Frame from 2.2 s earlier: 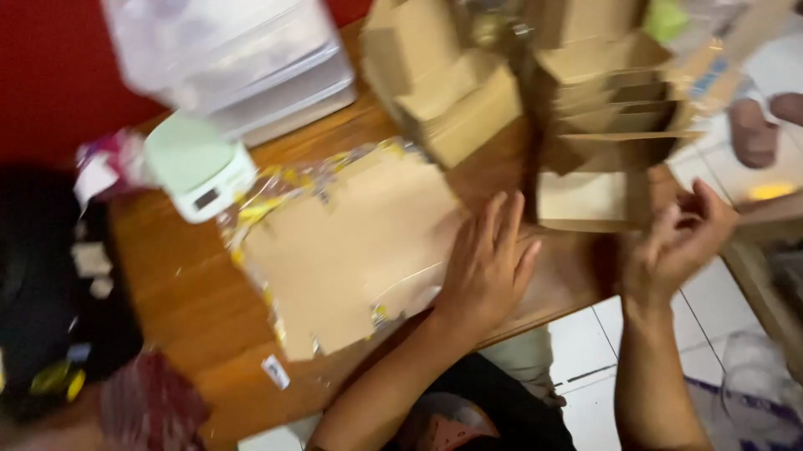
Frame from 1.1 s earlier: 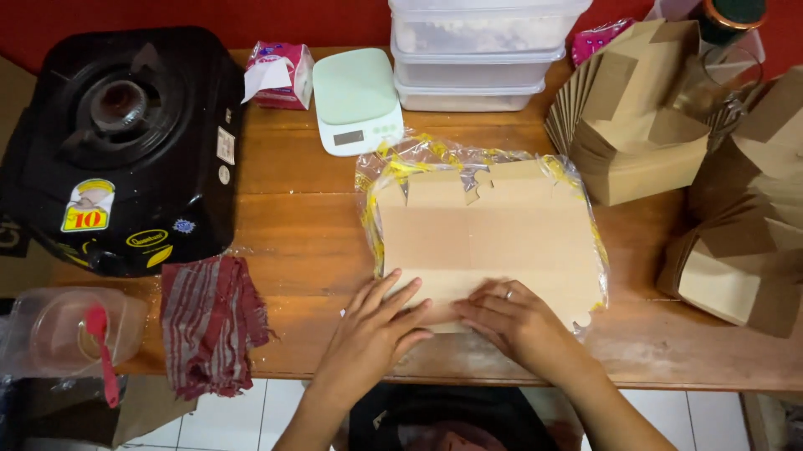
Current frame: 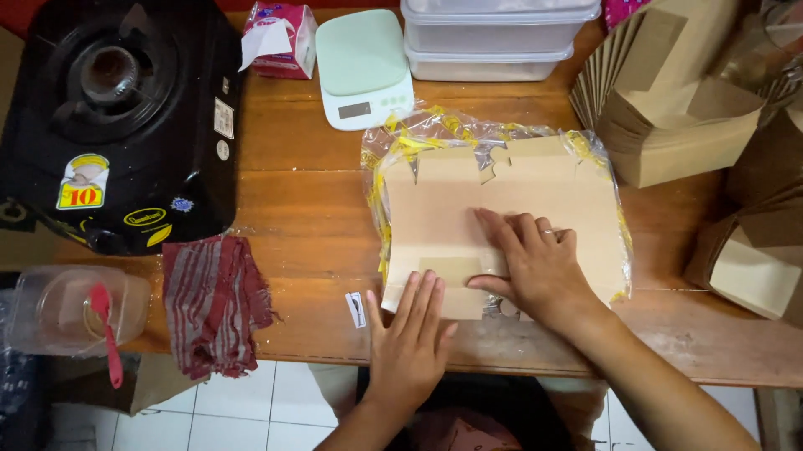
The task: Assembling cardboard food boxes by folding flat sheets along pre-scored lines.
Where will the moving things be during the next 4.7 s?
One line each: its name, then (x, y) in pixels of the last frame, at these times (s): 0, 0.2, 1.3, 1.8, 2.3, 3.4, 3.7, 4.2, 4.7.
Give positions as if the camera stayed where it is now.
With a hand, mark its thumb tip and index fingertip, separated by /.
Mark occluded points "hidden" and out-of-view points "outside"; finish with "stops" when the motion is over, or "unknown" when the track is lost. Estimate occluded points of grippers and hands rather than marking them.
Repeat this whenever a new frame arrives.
brown die-cut cardboard box sheet: (499, 232) (503, 233) (494, 231) (496, 232) (500, 228) (521, 243) stops
left hand: (454, 324)/(442, 282) (457, 293)/(444, 281) (456, 256)/(415, 215) (460, 258)/(417, 216) (463, 260)/(435, 187) (419, 206)/(414, 177) (420, 211)/(424, 208) (434, 242)/(424, 210) (405, 203)/(399, 198)
right hand: (467, 285)/(480, 211) (475, 288)/(469, 209) (450, 193)/(450, 156) (454, 197)/(449, 191) (456, 240)/(441, 200) (447, 294)/(449, 213) (446, 287)/(450, 211) (433, 285)/(436, 214) (432, 286)/(437, 212)

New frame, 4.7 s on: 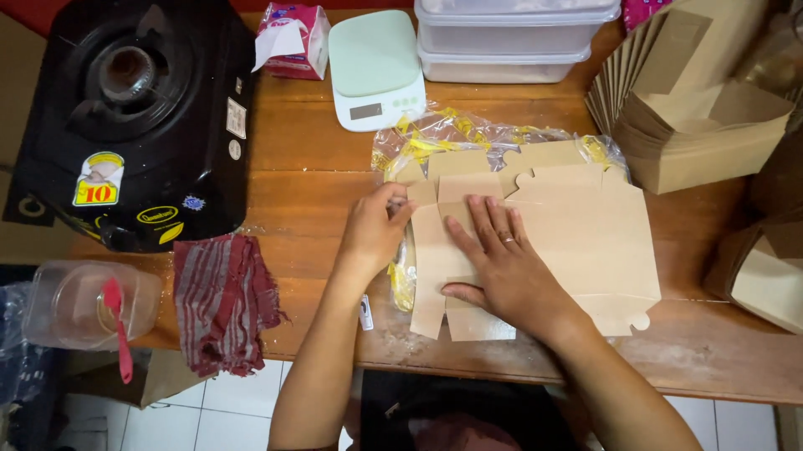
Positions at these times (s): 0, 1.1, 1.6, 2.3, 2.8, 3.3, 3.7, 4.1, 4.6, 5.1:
left hand: (416, 207)/(410, 203) (438, 334)/(440, 276) (426, 342)/(433, 308) (433, 298)/(407, 259) (422, 297)/(401, 252) (482, 265)/(453, 202) (490, 250)/(461, 214) (488, 248)/(463, 213) (490, 247)/(460, 213) (491, 250)/(457, 213)
right hand: (442, 292)/(448, 218) (442, 295)/(459, 213) (443, 294)/(461, 212) (446, 287)/(458, 210) (465, 298)/(469, 222) (467, 298)/(484, 221) (532, 228)/(536, 181) (529, 212)/(533, 176) (521, 226)/(519, 216) (536, 239)/(539, 217)

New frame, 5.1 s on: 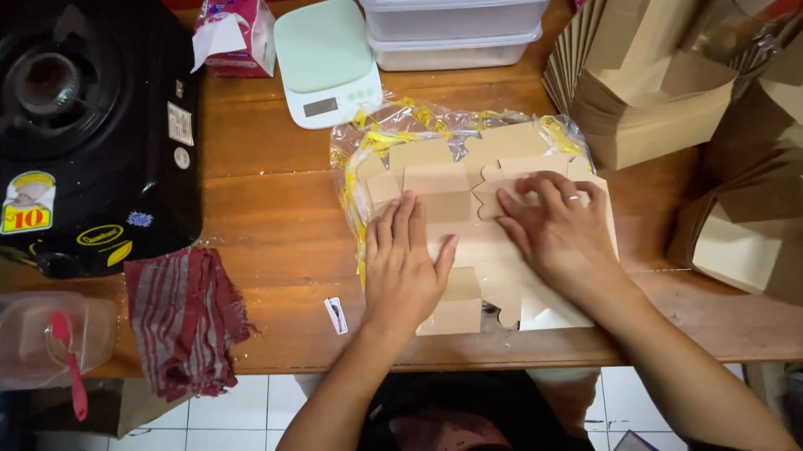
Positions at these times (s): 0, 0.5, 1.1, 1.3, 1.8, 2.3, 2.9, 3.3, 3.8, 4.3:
brown die-cut cardboard box sheet: (493, 241) (496, 242) (495, 239) (495, 239) (495, 237) (494, 239) (482, 227) (468, 219) stops
left hand: (456, 239)/(419, 204) (455, 237)/(422, 201) (456, 237)/(422, 200) (455, 236)/(421, 199) (458, 241)/(421, 201) (457, 239)/(423, 200) (377, 230)/(358, 203) (357, 222)/(327, 195) (513, 316)/(504, 314) (486, 289)/(495, 268)
right hand: (502, 224)/(503, 201) (500, 326)/(498, 272) (499, 308)/(484, 284) (492, 292)/(482, 277) (504, 291)/(522, 242) (561, 332)/(537, 278) (553, 300)/(521, 278) (523, 307)/(507, 273) (536, 314)/(531, 278) (544, 301)/(527, 268)

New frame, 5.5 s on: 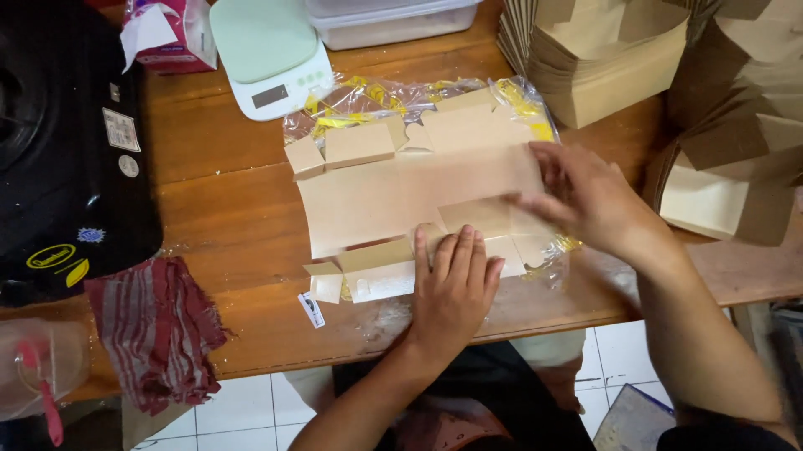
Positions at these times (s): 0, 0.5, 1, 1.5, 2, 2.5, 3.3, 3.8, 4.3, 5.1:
left hand: (503, 259)/(481, 238) (505, 259)/(483, 240) (491, 255)/(480, 237) (482, 225)/(479, 208) (477, 206)/(466, 161) (481, 196)/(461, 151) (479, 194)/(475, 144) (481, 196)/(474, 146) (501, 216)/(507, 182) (502, 245)/(518, 239)
right hand: (517, 203)/(523, 159) (483, 126)/(475, 105) (474, 142)/(463, 135) (477, 201)/(468, 168) (470, 180)/(467, 165) (512, 134)/(499, 98) (492, 140)/(495, 139) (505, 162)/(526, 136) (559, 184)/(587, 138) (526, 249)/(528, 237)

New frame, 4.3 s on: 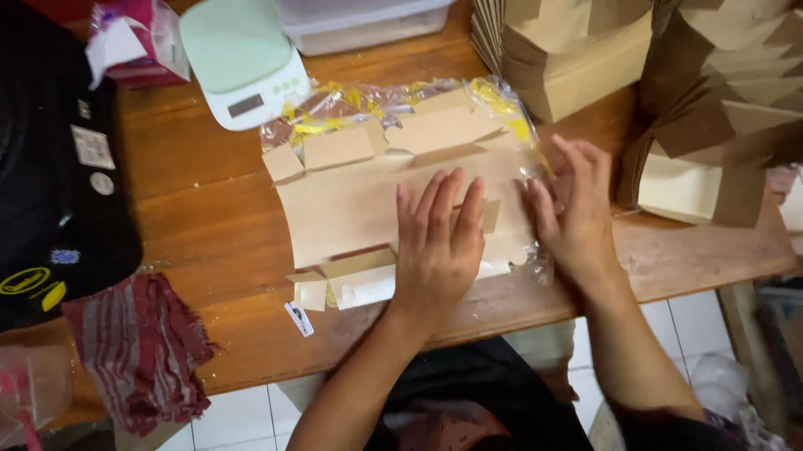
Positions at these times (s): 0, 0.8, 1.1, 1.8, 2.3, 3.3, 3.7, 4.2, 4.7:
brown die-cut cardboard box sheet: (404, 203) (413, 210) (408, 210) (401, 211) (404, 207) (425, 194) (420, 194) (419, 186) (424, 166)
left hand: (479, 216)/(483, 183) (482, 246)/(497, 239) (484, 255)/(483, 253) (475, 237)/(458, 221) (479, 247)/(489, 239) (397, 299)/(401, 290) (403, 300)/(398, 266) (413, 289)/(421, 261) (406, 245)/(370, 214)
right hand: (535, 181)/(559, 135) (507, 248)/(508, 236) (500, 247)/(507, 241) (516, 240)/(546, 196) (570, 201)/(577, 195) (543, 246)/(505, 229) (509, 281)/(509, 254) (484, 275)/(472, 251) (478, 221)/(472, 204)

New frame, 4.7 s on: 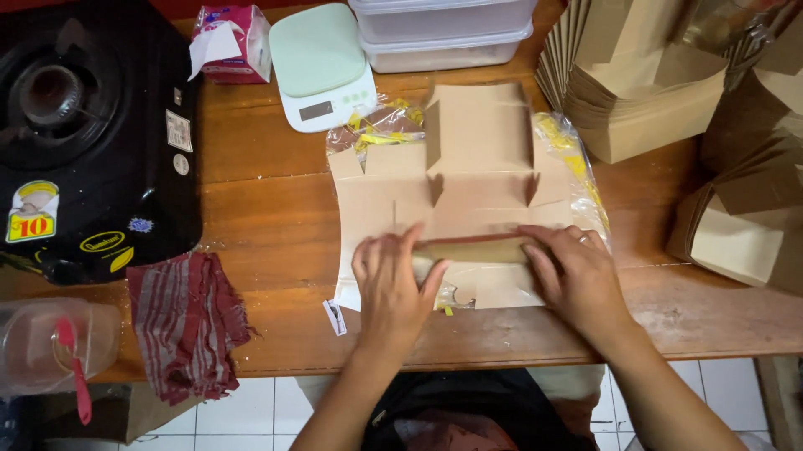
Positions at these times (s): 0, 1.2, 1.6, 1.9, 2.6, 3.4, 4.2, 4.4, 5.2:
brown die-cut cardboard box sheet: (479, 188) (481, 187) (488, 216) (480, 249) (489, 217) (496, 194) (488, 198) (490, 203) (488, 230)
left hand: (451, 261)/(422, 226) (426, 298)/(429, 267) (376, 300)/(400, 266) (416, 294)/(431, 295) (444, 279)/(435, 264) (456, 225)/(406, 209) (497, 274)/(484, 228) (476, 271)/(461, 234) (398, 236)/(378, 209)
right hand: (524, 248)/(521, 231) (581, 266)/(583, 230) (555, 310)/(555, 303) (544, 361)/(525, 305) (555, 283)/(556, 267) (545, 230)/(573, 238) (510, 254)/(524, 213) (535, 254)/(555, 216) (600, 240)/(587, 248)

